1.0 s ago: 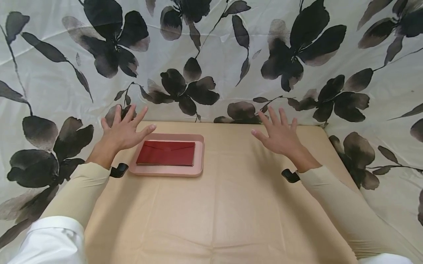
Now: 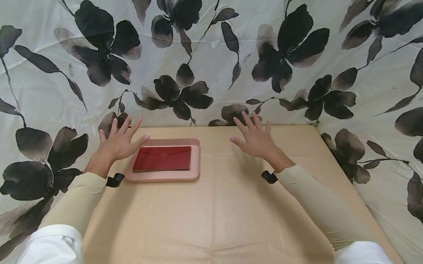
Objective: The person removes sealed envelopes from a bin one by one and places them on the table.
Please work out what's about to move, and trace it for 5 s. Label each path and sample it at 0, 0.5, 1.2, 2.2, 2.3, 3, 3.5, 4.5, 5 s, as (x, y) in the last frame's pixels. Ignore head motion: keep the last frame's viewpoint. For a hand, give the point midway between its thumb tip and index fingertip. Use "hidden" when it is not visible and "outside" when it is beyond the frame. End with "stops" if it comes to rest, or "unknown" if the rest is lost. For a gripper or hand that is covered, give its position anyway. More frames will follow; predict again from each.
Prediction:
right hand: (231, 127) (221, 130) unknown

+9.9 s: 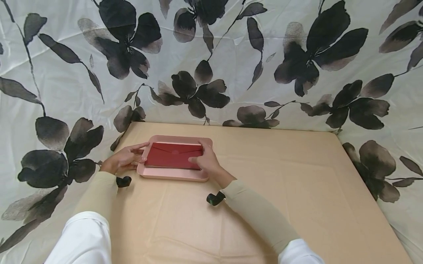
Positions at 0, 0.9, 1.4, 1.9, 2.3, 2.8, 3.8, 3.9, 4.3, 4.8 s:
right hand: (192, 149) (199, 150) (200, 150) (200, 146) (200, 145) (196, 148) (193, 148) (193, 147) (195, 146) (199, 145)

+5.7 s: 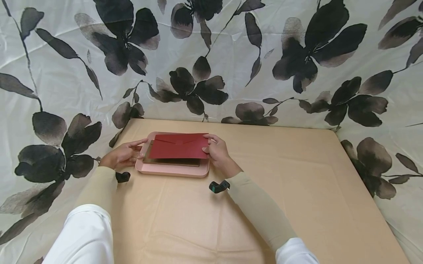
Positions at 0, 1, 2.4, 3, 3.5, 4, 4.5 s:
red envelope: (179, 146) (184, 146) (194, 145) (196, 145) (199, 144) (203, 143) (204, 143)
right hand: (201, 142) (206, 142) (215, 141) (217, 140) (221, 139) (224, 139) (225, 139)

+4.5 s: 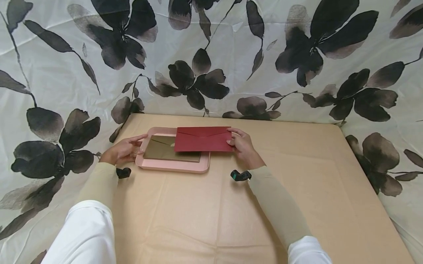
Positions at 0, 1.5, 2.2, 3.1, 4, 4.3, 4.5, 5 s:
red envelope: (204, 139) (215, 141) (219, 142) (228, 140) (233, 139) (236, 139) (237, 139) (240, 138)
right hand: (226, 134) (238, 137) (242, 137) (250, 136) (256, 134) (258, 134) (260, 134) (262, 134)

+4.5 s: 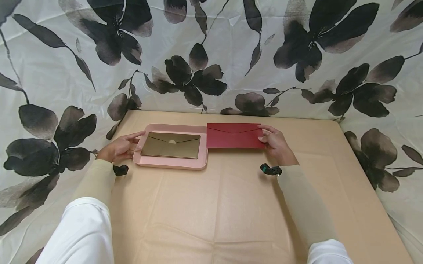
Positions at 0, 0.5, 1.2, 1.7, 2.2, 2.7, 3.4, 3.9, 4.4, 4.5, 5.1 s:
red envelope: (235, 136) (238, 135) (243, 134) (247, 133) (250, 134) (255, 134) (262, 132) (265, 131) (271, 131) (272, 131) (278, 130)
right hand: (258, 131) (261, 131) (266, 130) (269, 129) (273, 129) (278, 128) (284, 126) (288, 126) (293, 125) (294, 125) (300, 126)

